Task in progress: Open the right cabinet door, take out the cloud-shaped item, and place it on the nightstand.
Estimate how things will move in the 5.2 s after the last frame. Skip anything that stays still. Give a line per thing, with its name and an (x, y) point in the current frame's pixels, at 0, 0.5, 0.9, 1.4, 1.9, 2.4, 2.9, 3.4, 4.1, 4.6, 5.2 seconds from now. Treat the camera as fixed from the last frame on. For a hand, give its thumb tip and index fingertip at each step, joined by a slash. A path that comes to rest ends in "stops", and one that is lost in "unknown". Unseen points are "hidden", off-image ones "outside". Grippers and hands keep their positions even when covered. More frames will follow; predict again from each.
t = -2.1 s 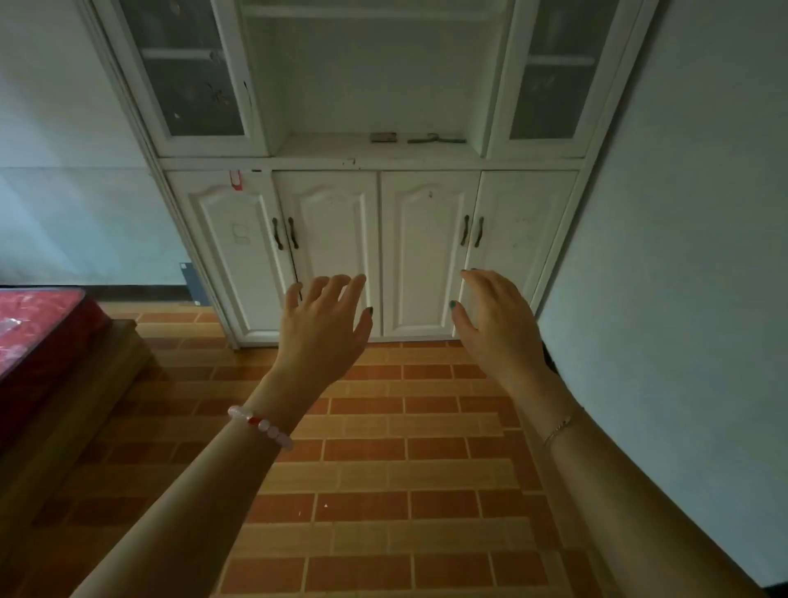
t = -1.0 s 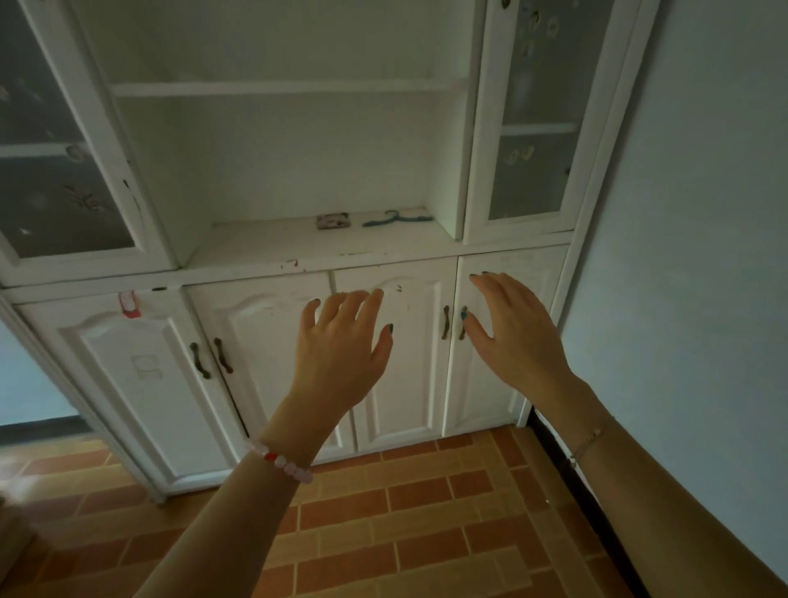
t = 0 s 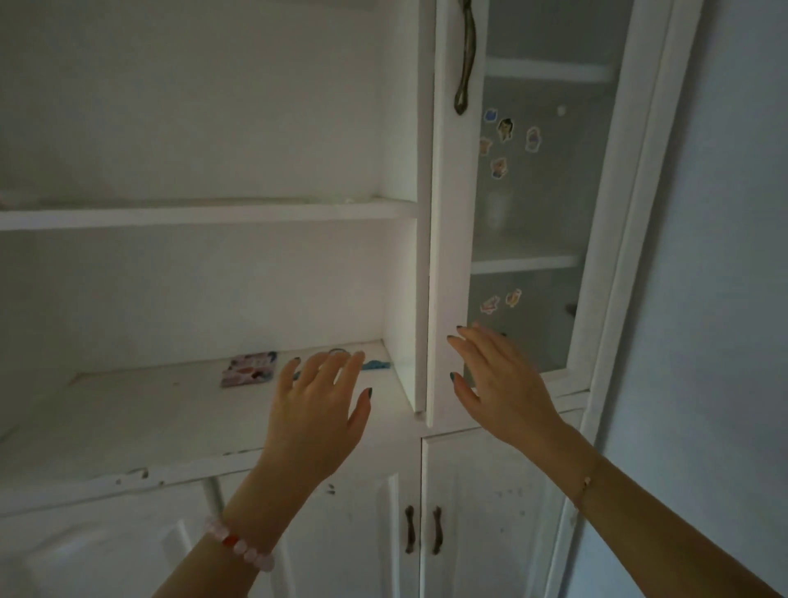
white glass-paned cabinet door with cartoon stickers: (542, 166) (526, 181) (532, 186) (555, 195) (650, 192) (754, 199) (652, 334) stops
left hand: (362, 390)/(354, 362) (369, 351)/(365, 330) (374, 351)/(373, 335) (392, 373)/(390, 356) (478, 435)/(469, 406) (570, 463)/(549, 427) (527, 420)/(508, 390) (460, 397)/(449, 379) (455, 386)/(450, 374) (461, 389)/(451, 378) (459, 393)/(448, 381)
right hand: (453, 371)/(455, 341) (448, 351)/(432, 319) (453, 337)/(440, 328) (486, 360)/(471, 354) (601, 432)/(602, 410) outside (716, 441)/(727, 395) (571, 410)/(579, 374) (503, 391)/(511, 367) (476, 381)/(487, 356) (474, 391)/(489, 364)

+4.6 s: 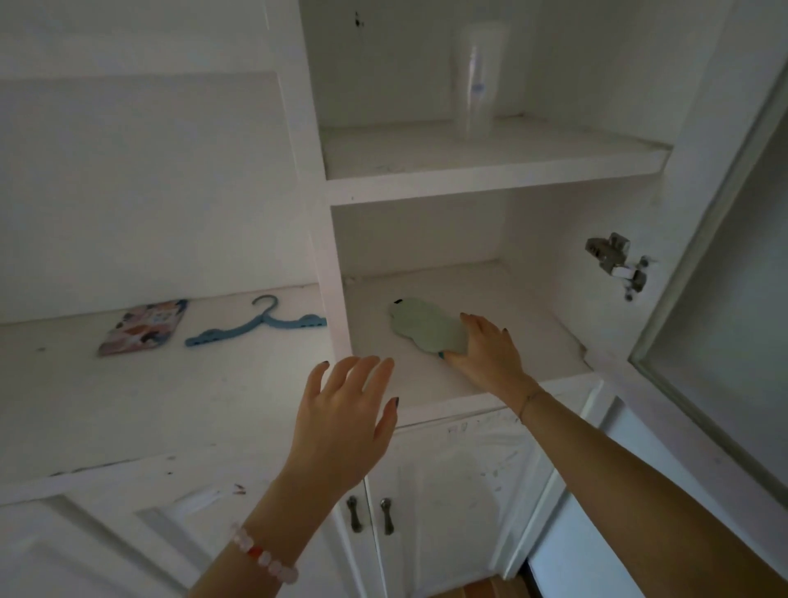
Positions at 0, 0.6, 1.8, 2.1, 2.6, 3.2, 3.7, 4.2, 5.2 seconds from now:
pale green cloud-shaped eye mask: (430, 327) (436, 329) (401, 493) (378, 517) outside hidden hidden hidden hidden
left hand: (391, 397)/(384, 371) (387, 404)/(379, 375) (318, 470)/(337, 469) (316, 517)/(334, 504) outside unknown
right hand: (440, 352)/(462, 314) (438, 365)/(465, 322) (415, 554)/(420, 518) (390, 592)/(393, 550) outside unknown

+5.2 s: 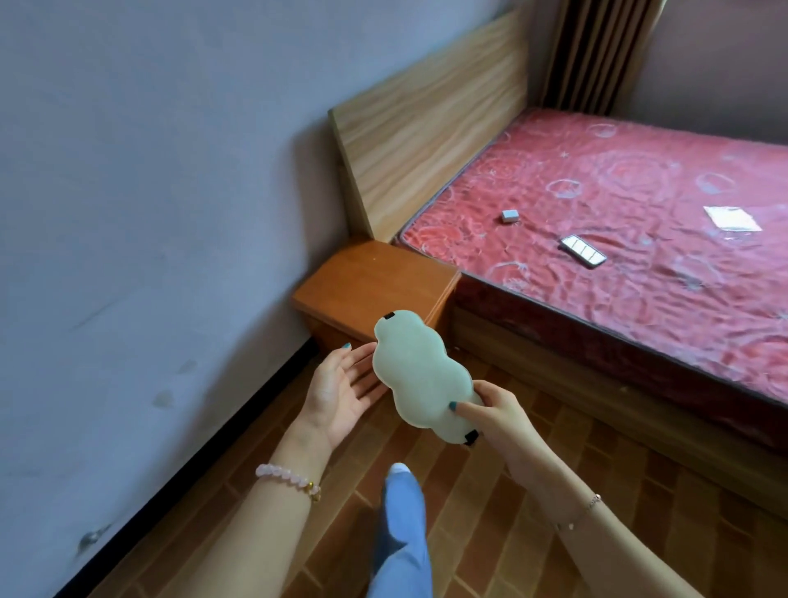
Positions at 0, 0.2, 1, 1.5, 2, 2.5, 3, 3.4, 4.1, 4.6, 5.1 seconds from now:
pale green cloud-shaped eye mask: (425, 376) (418, 320) (355, 228) (360, 239) (359, 253) (352, 247) (353, 254) (350, 248) (346, 254) stops
left hand: (354, 347)/(379, 347) (360, 297)/(381, 299) (322, 210)/(332, 215) (321, 214)/(316, 214) (333, 244)/(325, 246) (356, 260)/(347, 256) (362, 277)/(350, 270) (356, 269)/(345, 262) (321, 208)/(307, 200) (307, 179)/(295, 168) (364, 166)/(365, 141)
right hand: (451, 405)/(448, 392) (441, 340)/(437, 334) (374, 233)/(372, 230) (372, 243)/(371, 241) (362, 262)/(366, 264) (373, 249)/(368, 244) (372, 258)/(366, 250) (370, 252)/(364, 244) (371, 194)/(370, 177) (377, 179)/(385, 158) (421, 170)/(440, 146)

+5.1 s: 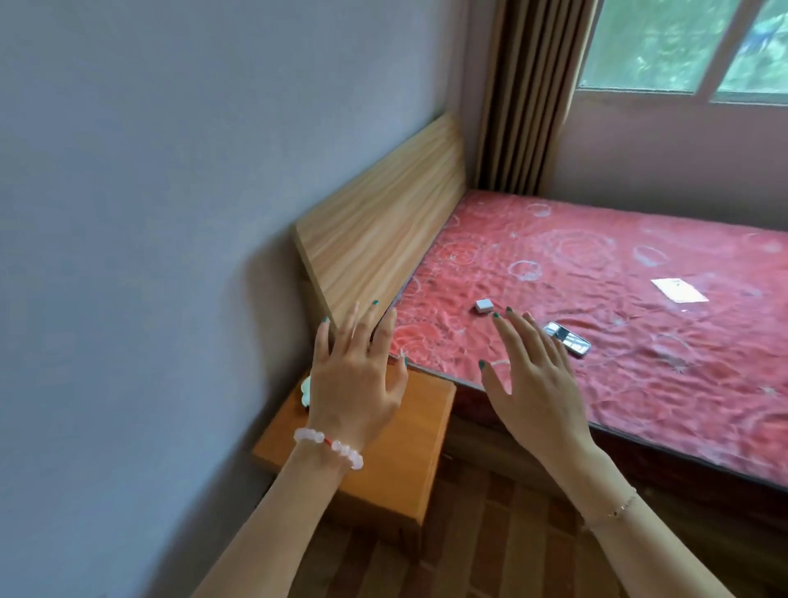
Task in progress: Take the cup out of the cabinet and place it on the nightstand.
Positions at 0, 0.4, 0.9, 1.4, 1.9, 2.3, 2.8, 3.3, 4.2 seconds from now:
left hand: (399, 357)/(389, 314) (622, 564)/(611, 480) unknown
right hand: (485, 360)/(497, 317) outside unknown

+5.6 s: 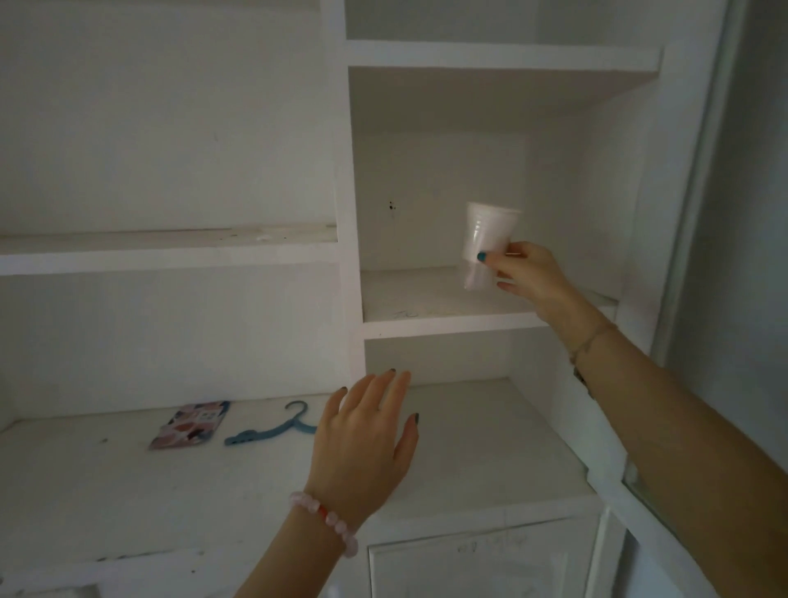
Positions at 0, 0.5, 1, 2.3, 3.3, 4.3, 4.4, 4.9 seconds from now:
translucent white plastic cup: (488, 247) (441, 404) outside hidden hidden hidden hidden hidden
left hand: (411, 415)/(403, 383) (359, 482)/(375, 427) outside unknown
right hand: (478, 254)/(489, 250) (439, 419)/(451, 395) outside unknown

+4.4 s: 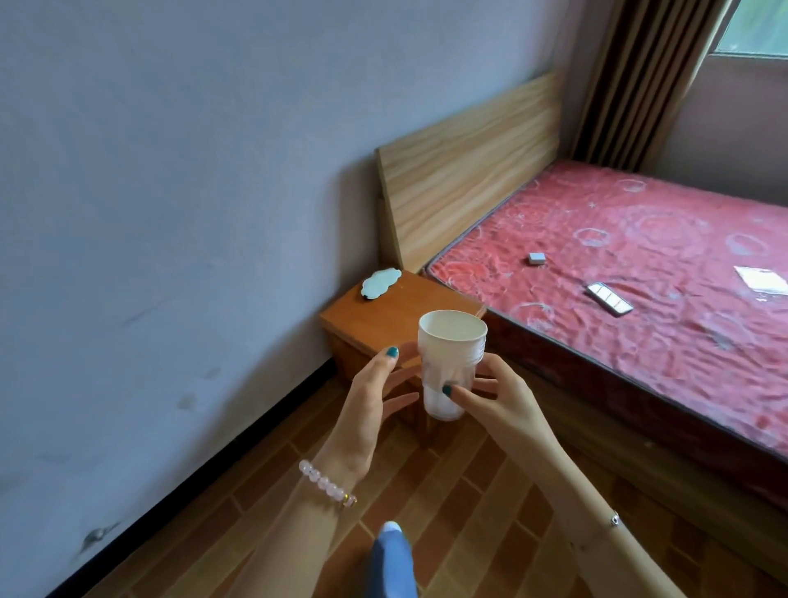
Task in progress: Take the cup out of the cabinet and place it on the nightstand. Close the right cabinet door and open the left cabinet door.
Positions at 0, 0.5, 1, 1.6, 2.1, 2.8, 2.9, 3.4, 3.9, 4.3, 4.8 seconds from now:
translucent white plastic cup: (451, 364) (381, 253) (358, 250) (354, 263) (346, 288) (348, 289) (348, 289) (348, 289) (348, 289) (348, 289) hidden
left hand: (395, 346)/(429, 341) (349, 242)/(368, 247) (335, 249)/(349, 250) (328, 261)/(332, 261) (324, 275)/(321, 283) (327, 254)/(323, 261) (326, 242)/(322, 247) (319, 215)/(321, 209) (384, 192)/(399, 172) (541, 267)/(574, 241) outside
right hand: (446, 384)/(454, 360) (381, 273)/(393, 262) (359, 265)/(365, 257) (351, 274)/(358, 266) (345, 299)/(350, 289) (366, 275)/(371, 259) (365, 261)/(372, 244) (358, 224)/(369, 198) (432, 213)/(461, 178) (603, 322)/(702, 287) unknown

